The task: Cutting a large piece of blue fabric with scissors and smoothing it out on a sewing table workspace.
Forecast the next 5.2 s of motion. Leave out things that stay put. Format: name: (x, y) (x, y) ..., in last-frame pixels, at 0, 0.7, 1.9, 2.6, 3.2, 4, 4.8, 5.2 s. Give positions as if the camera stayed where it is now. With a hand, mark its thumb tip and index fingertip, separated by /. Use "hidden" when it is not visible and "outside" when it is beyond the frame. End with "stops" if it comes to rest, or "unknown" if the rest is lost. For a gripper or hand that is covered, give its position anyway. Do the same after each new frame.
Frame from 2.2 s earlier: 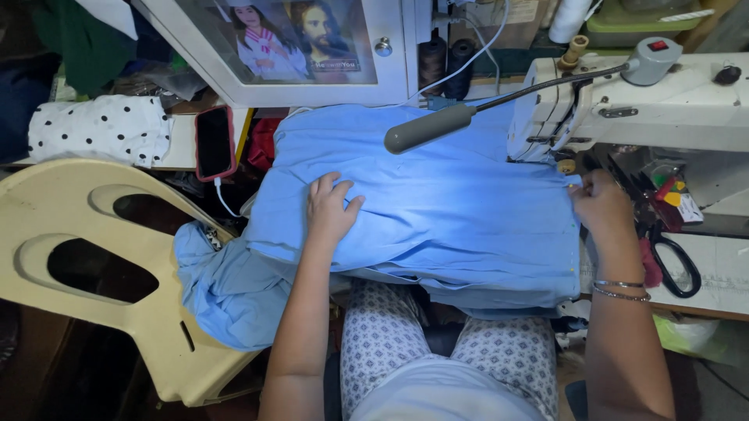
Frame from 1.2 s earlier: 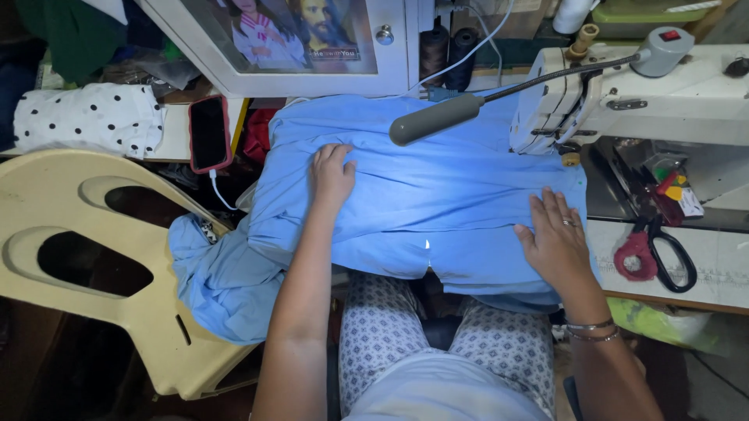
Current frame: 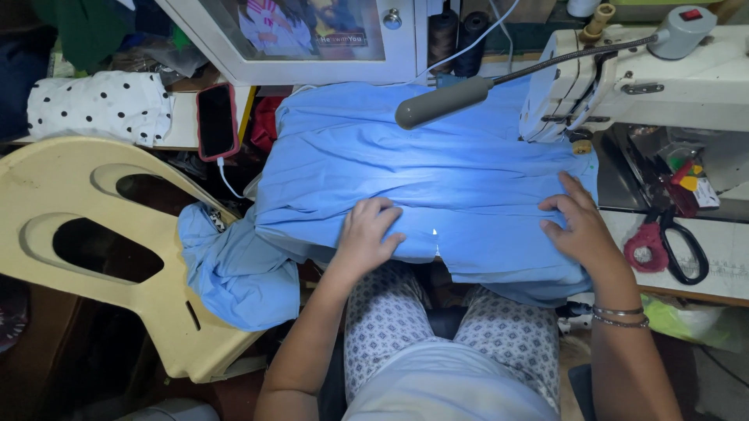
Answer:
left hand: (403, 237)/(400, 211) (384, 230)/(387, 225) (370, 210)/(381, 204) (397, 210)/(389, 211) (382, 209)/(383, 204) (430, 233)/(426, 226) (420, 217)/(419, 218) (426, 223)/(418, 225)
right hand: (545, 224)/(541, 213) (543, 225)/(547, 225) (574, 220)/(591, 217) (598, 199)/(611, 180) (530, 232)/(549, 209) (529, 237)/(548, 201) (569, 225)/(571, 206) (579, 228)/(580, 210)

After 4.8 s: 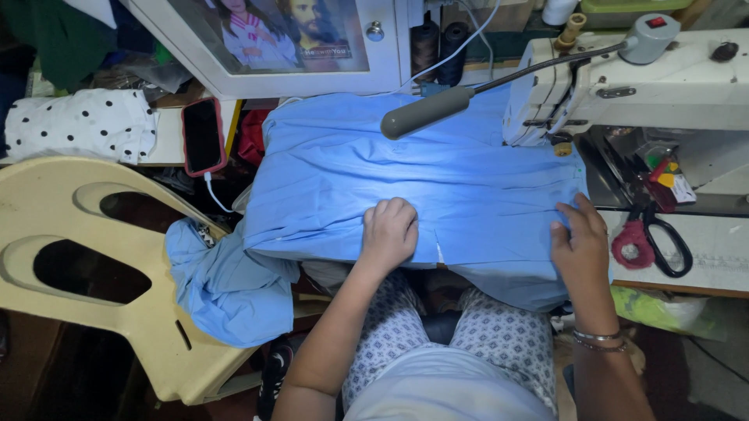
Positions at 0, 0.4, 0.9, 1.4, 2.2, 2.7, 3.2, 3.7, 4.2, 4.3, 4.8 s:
left hand: (412, 223)/(411, 224) (418, 228)/(410, 230) (424, 232)/(414, 235) (428, 239)/(420, 237) (422, 228)/(423, 229) (416, 229)/(420, 225) (419, 227)/(417, 231) (430, 236)/(420, 232) (425, 232)/(417, 230) (426, 233)/(417, 230) (429, 226)/(417, 229)
right hand: (557, 225)/(558, 205) (567, 227)/(567, 209) (567, 228)/(565, 215) (465, 232)/(463, 223) (466, 238)/(464, 244) (467, 242)/(465, 245) (468, 241)/(465, 244) (462, 233)/(460, 232) (575, 221)/(571, 214) (581, 227)/(578, 216) (587, 238)/(579, 223)

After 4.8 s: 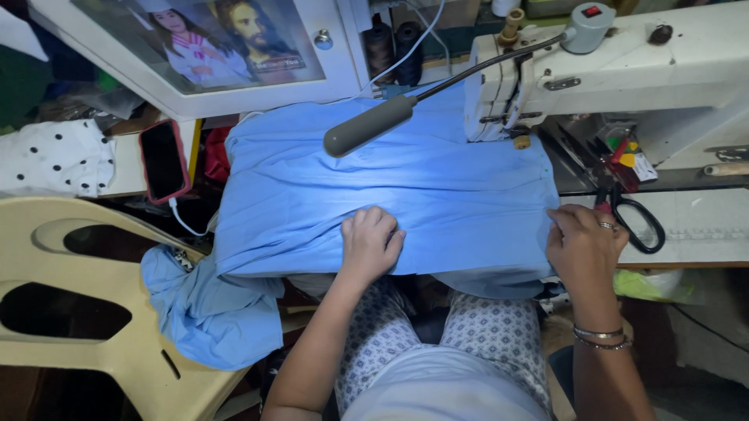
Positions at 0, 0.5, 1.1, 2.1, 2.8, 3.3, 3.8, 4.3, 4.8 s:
left hand: (401, 232)/(390, 237) (403, 237)/(412, 238) stops
right hand: (558, 228)/(549, 213) (528, 240)/(519, 221) (488, 244)/(510, 215) (558, 220)/(565, 219) (562, 220)/(571, 226) (565, 205)/(568, 199) (585, 132)/(587, 140) (579, 148)/(580, 153) (578, 163)/(579, 164)

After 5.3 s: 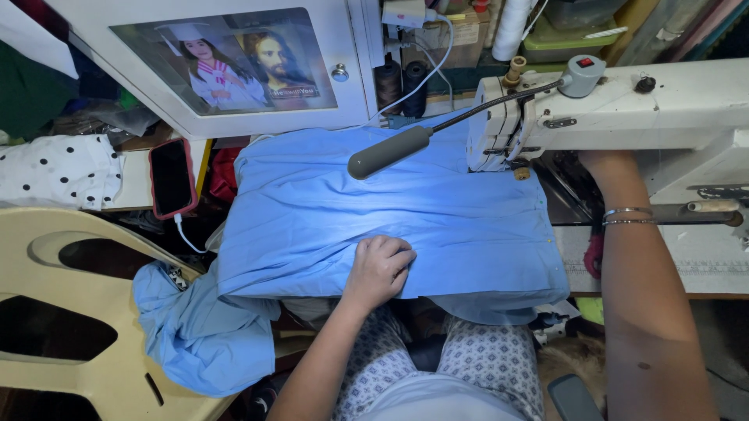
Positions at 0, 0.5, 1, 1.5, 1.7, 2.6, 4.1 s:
right hand: (571, 162)/(571, 162) (475, 252)/(465, 246) (470, 269)/(471, 266) (466, 249)/(474, 262) (442, 243)/(453, 253) (444, 249)/(454, 257) (447, 256)/(444, 252)

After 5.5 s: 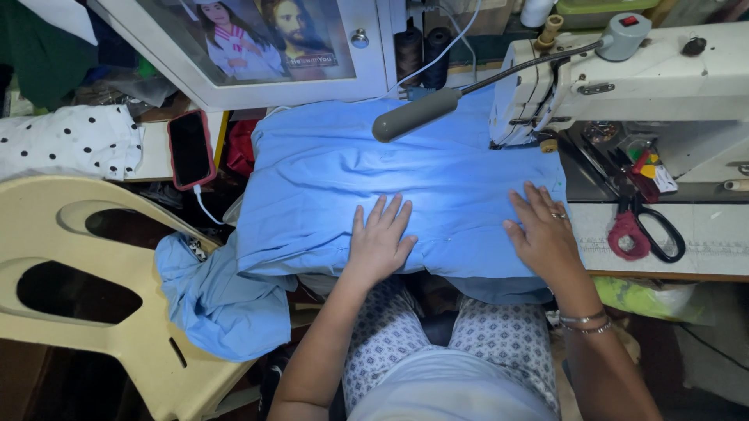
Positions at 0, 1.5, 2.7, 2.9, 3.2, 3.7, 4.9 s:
left hand: (414, 236)/(410, 206) (230, 139)/(233, 145) (288, 212)/(272, 223) (314, 211)/(318, 214) (424, 256)/(425, 223) (423, 246)/(425, 218) (405, 233)/(401, 232)
right hand: (505, 223)/(511, 196) (497, 228)/(519, 187) (498, 227)/(520, 186) (496, 229)/(517, 187) (495, 226)/(514, 191) (497, 225)/(512, 190) (508, 221)/(521, 180)

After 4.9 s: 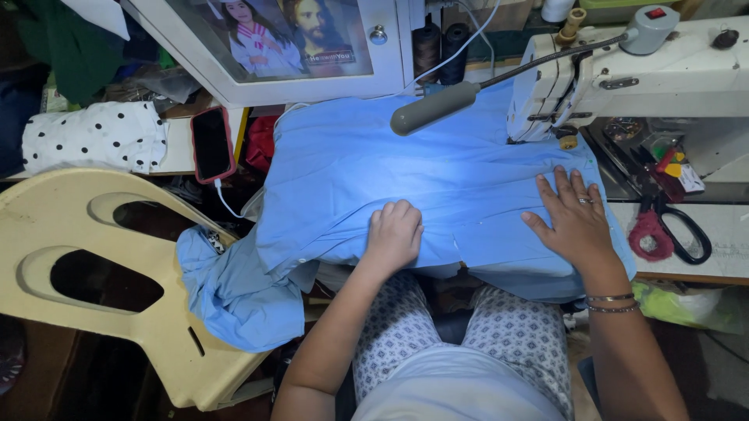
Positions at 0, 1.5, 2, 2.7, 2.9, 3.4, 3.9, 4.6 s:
large light blue fabric: (431, 187) (428, 190) (428, 191) (427, 189) (426, 189) (425, 189) (418, 189) (413, 188)
scissors with red and black handles: (653, 200) (663, 249) (508, 324) (504, 326) (490, 321) (477, 310) (466, 296) (463, 294)
left hand: (419, 227)/(415, 226) (438, 260)/(442, 238) (435, 250)/(444, 238) (431, 253)/(443, 241) (434, 254)/(444, 243) (431, 253)/(442, 243) (430, 254)/(440, 245) (427, 251)/(436, 244)
right hand: (525, 216)/(540, 176) (640, 293)/(670, 302) (518, 386)/(533, 381) (519, 375)/(516, 364) (491, 362)/(503, 370) (493, 341)/(498, 374) (462, 332)/(473, 347) (458, 332)/(470, 348)

